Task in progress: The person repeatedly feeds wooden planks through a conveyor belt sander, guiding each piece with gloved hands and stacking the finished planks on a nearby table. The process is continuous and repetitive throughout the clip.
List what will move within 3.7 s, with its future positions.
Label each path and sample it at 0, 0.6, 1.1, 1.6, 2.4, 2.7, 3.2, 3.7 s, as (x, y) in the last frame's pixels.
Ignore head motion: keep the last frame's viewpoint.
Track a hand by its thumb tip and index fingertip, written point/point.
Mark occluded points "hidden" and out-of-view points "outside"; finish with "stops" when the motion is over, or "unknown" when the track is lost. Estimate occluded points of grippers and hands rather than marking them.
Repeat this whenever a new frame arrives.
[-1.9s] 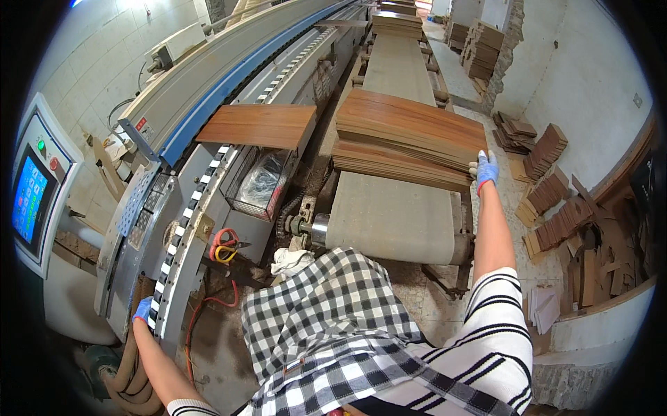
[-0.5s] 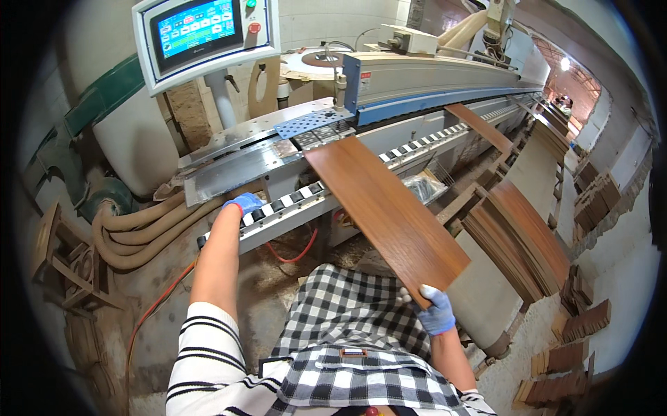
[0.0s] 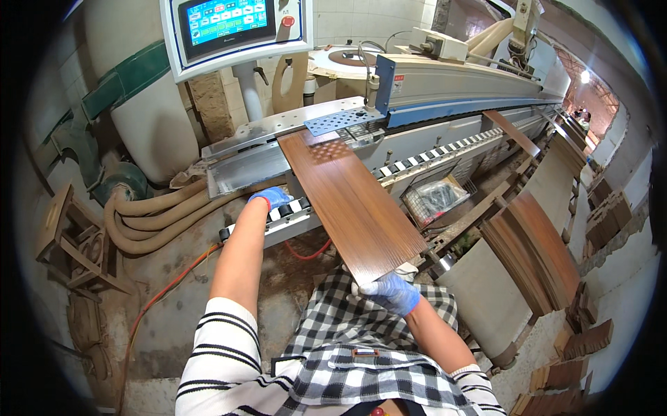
brown wood-grain plank: (348, 204) (371, 192) (419, 178) (517, 147) stops
brown wood-grain plank: (544, 239) (544, 239) (544, 239) (544, 239) (540, 241) (551, 259) (519, 260) (397, 213)
left hand: (290, 200)/(285, 200) (291, 200)/(284, 198) (284, 201)/(280, 200) (269, 196)/(268, 198) (250, 195)/(251, 197) (268, 197)/(267, 199) (279, 200)/(275, 203) (286, 200)/(279, 201)
right hand: (364, 284)/(353, 274) (390, 264)/(380, 270) (435, 232)/(426, 239) (533, 286)/(540, 283) (565, 295)/(567, 298) (553, 322)/(554, 319) (510, 328)/(505, 318) (431, 287)/(422, 274)

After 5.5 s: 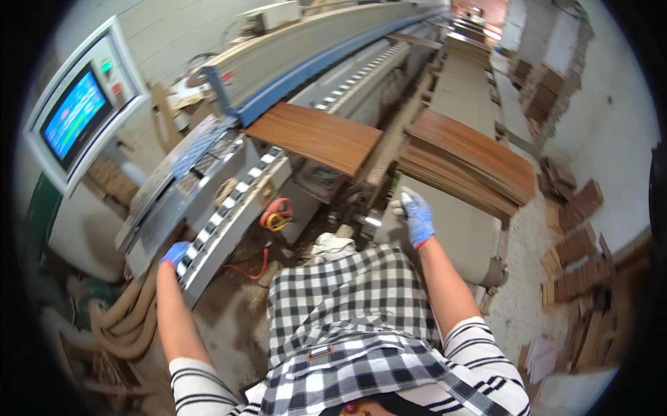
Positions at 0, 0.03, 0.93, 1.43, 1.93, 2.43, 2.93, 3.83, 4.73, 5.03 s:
brown wood-grain plank: (475, 151) (475, 151) (482, 160) (439, 193) (236, 233) (170, 259) (206, 227) (358, 73) stops
brown wood-grain plank: hidden hidden hidden (473, 152) (473, 152) (473, 152) (473, 152) (473, 152) (474, 157) (472, 181)
left hand: (194, 246)/(195, 248) (193, 244)/(194, 247) (185, 246)/(188, 248) (194, 247)/(196, 251) (203, 240)/(201, 244) (207, 239)/(203, 241) (203, 239)/(199, 240) (193, 246)/(194, 248) (177, 255)/(181, 256) (193, 248)/(193, 252)
right hand: (404, 194)/(401, 189) (420, 196)/(418, 190) (527, 215)/(527, 214) (470, 257)/(462, 248) (342, 266)/(330, 253) (271, 301)/(268, 297) (295, 270)/(294, 273) (429, 194)/(428, 188) (517, 211)/(517, 212) (488, 234)/(482, 232)

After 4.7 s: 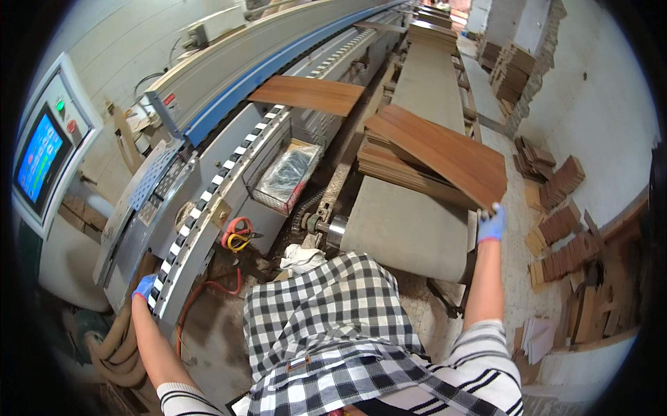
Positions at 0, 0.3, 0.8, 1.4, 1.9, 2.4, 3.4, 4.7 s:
brown wood-grain plank: (443, 152) (441, 179) (311, 194) (209, 241) (220, 228) (260, 176) (376, 31) (376, 31)
brown wood-grain plank: hidden (421, 156) (421, 156) (421, 156) (421, 156) (421, 156) (444, 146) (239, 238)
left hand: (157, 276)/(161, 277) (169, 269)/(171, 273) (174, 263)/(173, 264) (177, 260)/(178, 261) (177, 259)/(175, 261) (176, 262)/(174, 263) (155, 271)/(158, 272) (175, 261)/(175, 263)
right hand: (495, 204)/(495, 205) (462, 234)/(456, 232) (383, 272)/(369, 263) (236, 315)/(238, 313) (250, 307)/(251, 305) (283, 239)/(287, 250) (504, 183)/(508, 185) (351, 277)/(340, 264)

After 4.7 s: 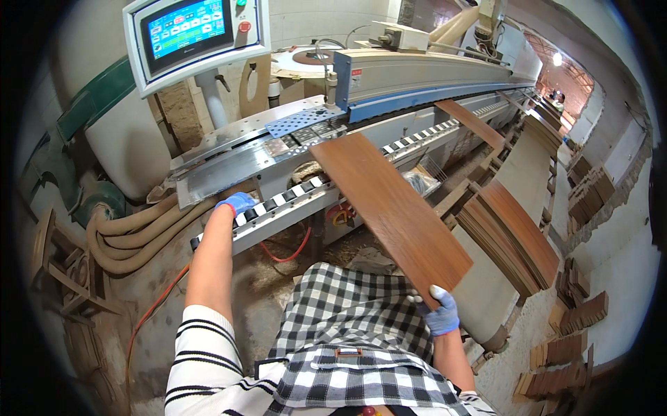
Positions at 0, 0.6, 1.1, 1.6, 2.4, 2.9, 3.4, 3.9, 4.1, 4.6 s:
brown wood-grain plank: (394, 213) (289, 204) (317, 194) (379, 171) (479, 143) stops
brown wood-grain plank: (523, 227) (523, 227) (523, 227) (523, 227) (522, 229) (524, 235) (501, 246) (364, 210) (320, 205) (296, 201)
left hand: (258, 203)/(252, 205) (261, 204)/(254, 204) (261, 203)/(254, 202) (257, 205)/(251, 204) (225, 202)/(227, 204) (226, 206)/(226, 209) (247, 207)/(246, 209) (259, 204)/(254, 205) stops
right hand: (435, 290)/(426, 278) (329, 286)/(321, 278) (348, 271)/(341, 274) (404, 226)/(396, 233) (545, 282)/(551, 288) (530, 292)/(530, 292) (491, 309)/(486, 301) (412, 281)/(403, 269) (364, 269)/(352, 268) (328, 284)/(323, 280)

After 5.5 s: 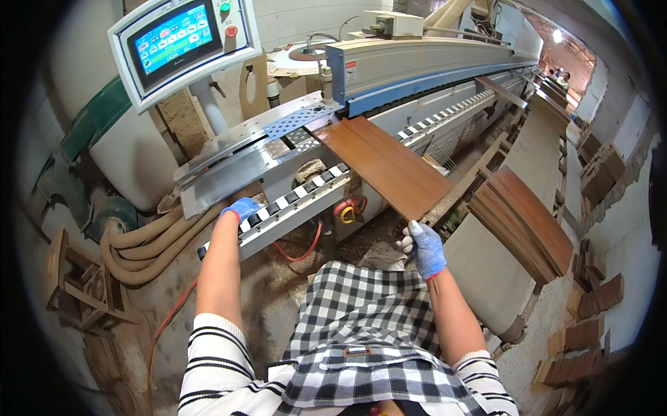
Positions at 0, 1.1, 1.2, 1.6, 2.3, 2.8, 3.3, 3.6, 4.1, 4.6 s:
brown wood-grain plank: (384, 166) (479, 117) stops
brown wood-grain plank: (535, 216) (534, 215) (536, 222) (526, 238) (352, 211) (298, 207) (331, 192) (367, 175) (511, 92) (511, 92)
left hand: (262, 208)/(259, 209) (233, 206)/(234, 207) (235, 208)/(235, 210) (252, 208)/(251, 211) (266, 206)/(260, 206) (267, 206)/(261, 207) (267, 206)/(260, 205) (265, 206)/(260, 207) (253, 210)/(253, 212) (236, 209)/(236, 210)
right hand: (414, 221)/(406, 232) (553, 270)/(554, 271) (545, 276)/(545, 277) (513, 290)/(509, 284) (401, 272)/(392, 260) (334, 285)/(328, 280) (365, 263)/(357, 268) (397, 237)/(390, 249) (470, 232)/(463, 231) (559, 271)/(565, 277)

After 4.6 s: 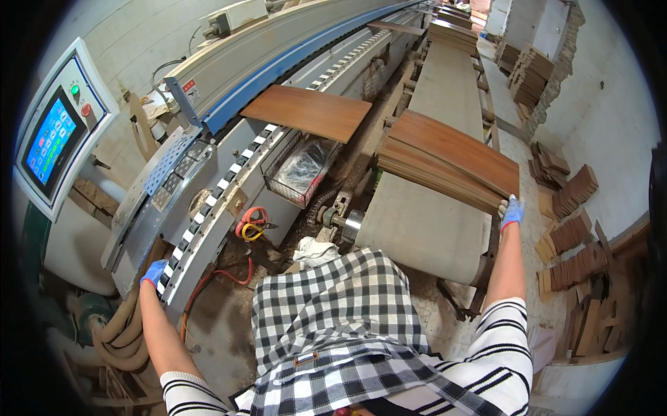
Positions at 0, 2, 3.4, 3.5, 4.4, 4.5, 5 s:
brown wood-grain plank: (456, 149) (174, 268) (266, 156) (327, 83) stops
brown wood-grain plank: hidden (448, 157) (448, 157) (448, 157) (453, 156) (459, 166) (398, 192)
left hand: (167, 262)/(168, 261) (184, 250)/(183, 251) (178, 256)/(180, 257) (175, 258)/(177, 258) (161, 267)/(163, 266) (166, 262)/(167, 262) (179, 256)/(180, 257)
right hand: (512, 195)/(521, 197) (266, 312)/(261, 313) (329, 193)/(322, 201) (359, 194)/(351, 194) (492, 205)/(495, 207) (490, 223)/(490, 219) (442, 259)/(438, 252)

